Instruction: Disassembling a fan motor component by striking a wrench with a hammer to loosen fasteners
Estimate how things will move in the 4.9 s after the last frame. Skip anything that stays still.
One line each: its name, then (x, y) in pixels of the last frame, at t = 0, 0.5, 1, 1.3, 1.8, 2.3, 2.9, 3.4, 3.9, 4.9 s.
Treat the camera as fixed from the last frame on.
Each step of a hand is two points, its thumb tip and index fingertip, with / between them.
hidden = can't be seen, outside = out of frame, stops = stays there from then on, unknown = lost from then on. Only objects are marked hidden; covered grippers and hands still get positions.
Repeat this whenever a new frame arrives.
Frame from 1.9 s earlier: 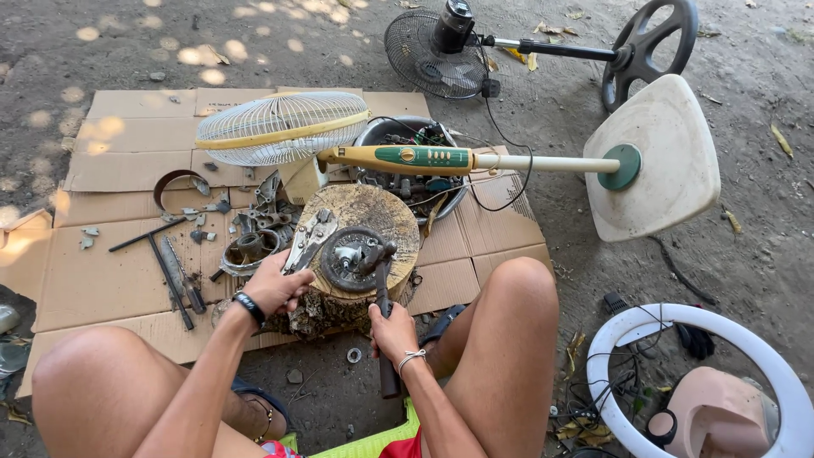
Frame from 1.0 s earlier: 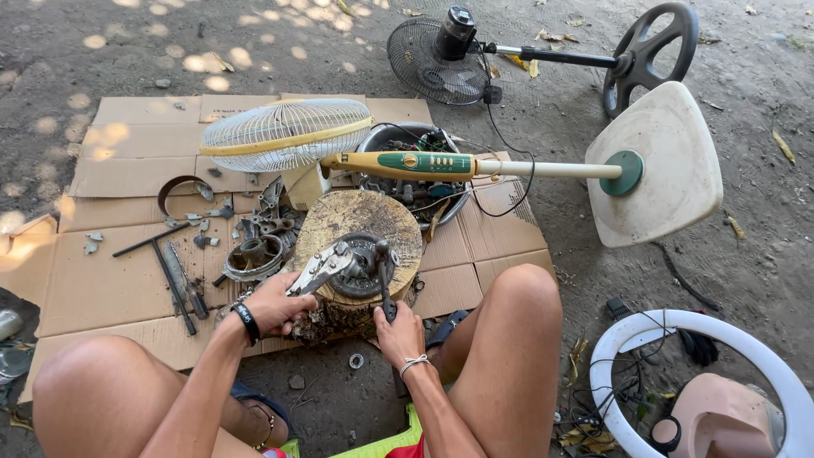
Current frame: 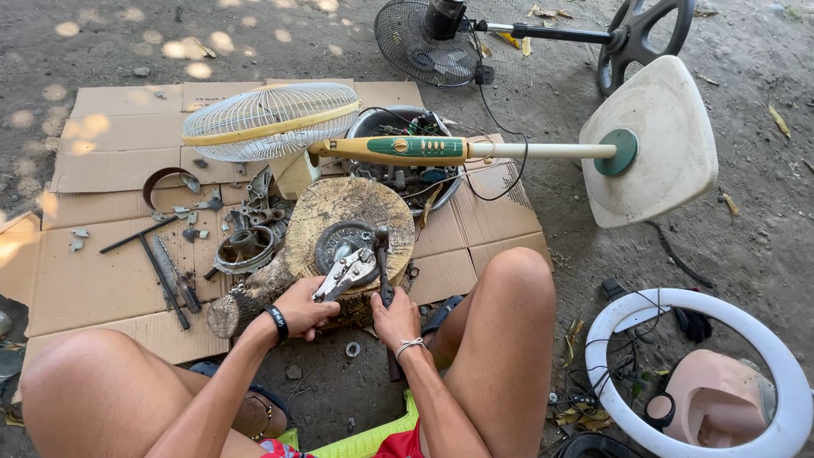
silver locking pliers: (345, 275) (347, 273) (351, 276) (349, 274) (349, 279) (329, 252) (342, 252) (349, 250) (341, 254) (330, 247)
ball-peen hammer: (385, 286) (387, 286) (417, 296) (412, 296) (403, 315) (395, 335) (393, 330) (391, 328) (393, 324) (381, 296)
left hand: (335, 309)/(335, 302) (341, 305)/(338, 303) (350, 300)/(341, 306) (347, 301)/(339, 307) (346, 304)/(340, 308) (332, 276)/(327, 284) (348, 273)/(344, 281) (357, 271)/(353, 282) (347, 274)/(345, 284) (340, 268)/(332, 278)
right hand: (374, 296)/(383, 302) (374, 298)/(382, 306) (402, 306)/(405, 311) (394, 310)/(396, 316) (392, 326)/(396, 342) (388, 331)/(386, 344) (384, 330)/(383, 341) (382, 331)/(382, 341) (382, 328)/(385, 337) (372, 303)/(373, 310)

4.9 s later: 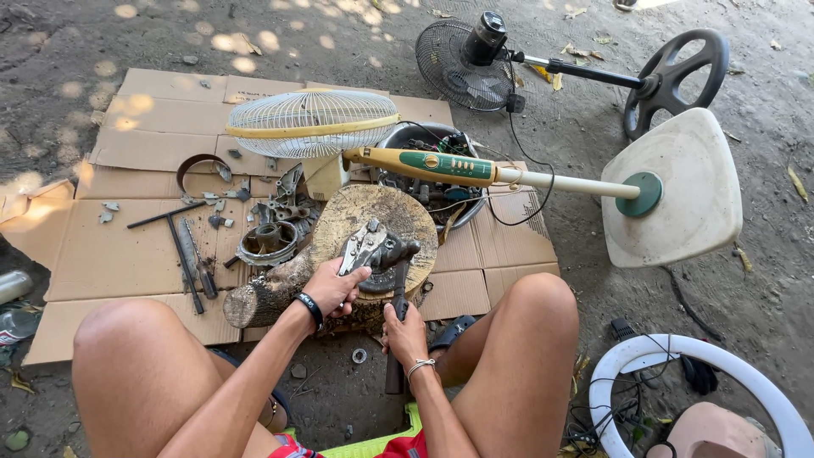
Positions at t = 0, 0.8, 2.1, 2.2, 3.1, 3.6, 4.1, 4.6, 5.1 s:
silver locking pliers: (360, 248) (368, 257) (366, 258) (369, 259) (367, 262) (372, 259) (364, 262) (367, 251) (372, 247)
ball-peen hammer: (398, 303) (400, 314) (422, 288) (419, 287) (416, 289) (430, 278) (404, 303) (426, 291) (431, 294)
left hand: (366, 270)/(358, 278) (372, 278)/(368, 289) (375, 279)/(373, 291) (379, 279)/(375, 292) (380, 279)/(377, 293) (380, 280)/(378, 292) (378, 281)/(376, 292) (374, 274)/(372, 283) (379, 268)/(377, 279)
right hand: (389, 308)/(388, 315) (389, 317)/(391, 327) (412, 297)/(416, 310) (410, 297)/(416, 310) (410, 307)/(418, 309) (410, 288)/(417, 290) (400, 311)/(408, 313) (411, 298)/(416, 310) (417, 301)/(420, 311)

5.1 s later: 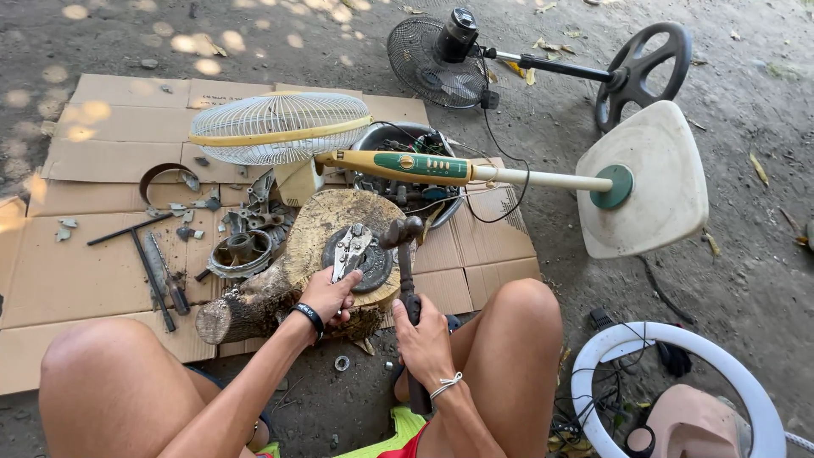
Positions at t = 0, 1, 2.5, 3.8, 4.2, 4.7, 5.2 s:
silver locking pliers: (348, 252) (348, 255) (359, 279) (357, 253) stops
ball-peen hammer: (410, 298) (398, 288) (392, 296) (447, 249) (405, 294) (412, 286) (401, 281)
left hand: (357, 273)/(356, 284) (357, 276)/(357, 288) (368, 301)/(365, 310) (366, 277)/(364, 285) stops
right hand: (396, 305)/(400, 315) (388, 302)/(396, 311) (382, 304)/(390, 315) (418, 266)/(425, 273) (395, 298)/(400, 312) (398, 290)/(399, 301) (393, 283)/(401, 295)

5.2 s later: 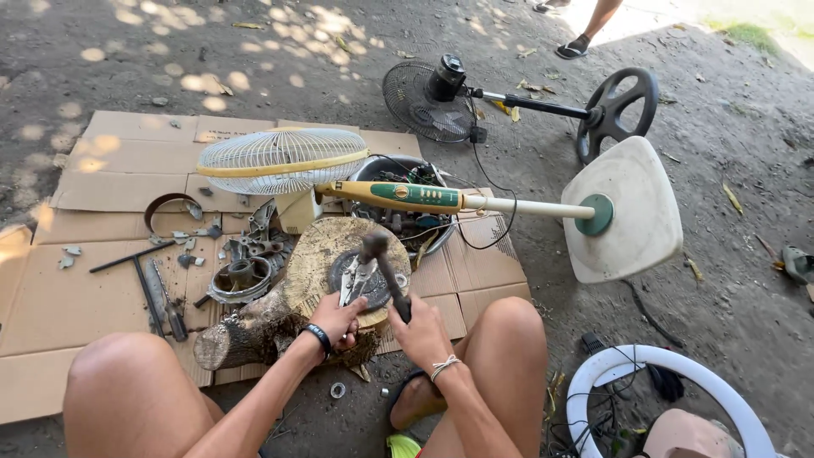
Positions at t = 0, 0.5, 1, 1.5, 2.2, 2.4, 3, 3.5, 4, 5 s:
silver locking pliers: (354, 280) (351, 275) (349, 264) (346, 265) (341, 263) (347, 267) (353, 278) (332, 268) (335, 259) (320, 262)
ball-peen hammer: (399, 302) (409, 307) (413, 311) (407, 312) (433, 269) (403, 277) (410, 305) (416, 308) (406, 308) (393, 315)
small silver motor part: hidden (362, 257) (364, 242) (365, 248) (361, 245) (368, 253) (376, 267) (354, 253) (359, 245) (344, 244)
left hand: (364, 301)/(359, 308) (358, 300)/(353, 305) (352, 286)/(346, 291) (346, 292)/(336, 288) (316, 285)/(321, 263) (314, 282)/(327, 262) (320, 296)/(327, 284) (309, 290)/(315, 272) (306, 284)/(316, 258) (295, 290)/(303, 265)
right hand: (391, 303)/(399, 315) (399, 309)/(399, 324) (402, 309)/(402, 321) (395, 312)/(396, 324) (410, 287)/(411, 292) (390, 287)/(396, 294) (399, 308)/(399, 321) (406, 301)/(406, 317) (396, 306)/(396, 319) (383, 315)/(383, 329)

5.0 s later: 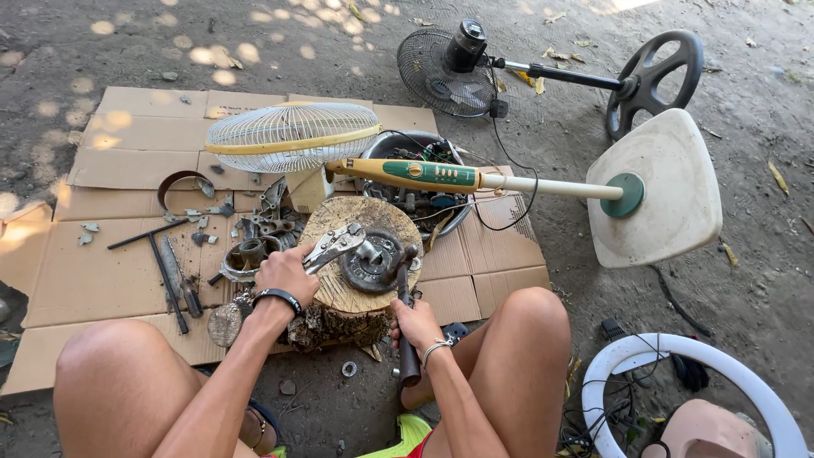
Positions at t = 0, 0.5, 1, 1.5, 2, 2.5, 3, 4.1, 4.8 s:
silver locking pliers: (331, 247) (335, 257) (330, 254) (340, 265) (352, 270) (357, 270) (356, 274) (352, 266) (357, 267)
ball-peen hammer: (404, 302) (402, 303) (401, 304) (400, 303) (400, 303) (400, 302) (400, 301) (404, 302) (429, 312)
small silver motor part: (355, 229) (359, 243) (351, 239) (365, 251) (381, 261) (383, 264) (383, 268) hidden hidden
left hand: (306, 275)/(314, 250) (311, 284)/(319, 261) (308, 283)/(314, 260) (317, 290)/(325, 269) (319, 288)/(335, 262) (311, 281)/(338, 259) (311, 283)/(338, 260) (312, 281)/(331, 258) (320, 267)/(338, 262)
right hand: (394, 302)/(394, 316) (391, 307)/(392, 321) (388, 310)/(391, 324) (388, 309)/(391, 322) (387, 310)/(391, 323) (388, 311)/(392, 322) (388, 310)/(391, 322) (391, 311)/(393, 319) (411, 318)/(414, 318)

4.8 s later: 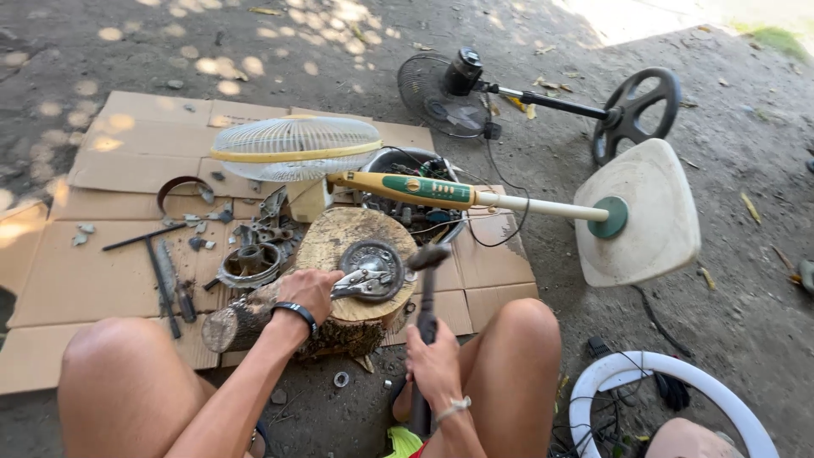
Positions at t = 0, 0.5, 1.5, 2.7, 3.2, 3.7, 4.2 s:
silver locking pliers: (356, 279) (348, 277) (348, 276) (338, 253) (298, 228) (303, 233) (322, 241)
ball-peen hammer: (426, 324) (398, 338) (406, 334) (398, 327) (394, 312) stops
small silver motor part: hidden hidden hidden hidden (348, 263) (342, 265) (368, 280)
left hand: (320, 277)/(337, 272) (313, 275)/(327, 272) (311, 287)/(325, 269) (306, 276)/(315, 249) (280, 265)/(275, 236) (280, 268)/(280, 238) (296, 274)/(302, 244)
right hand: (409, 329)/(411, 330) (384, 357)/(386, 357) (385, 346)/(389, 343) (391, 338)/(397, 339) (388, 325)/(405, 313) (358, 281)/(360, 258) (374, 292)/(390, 281)

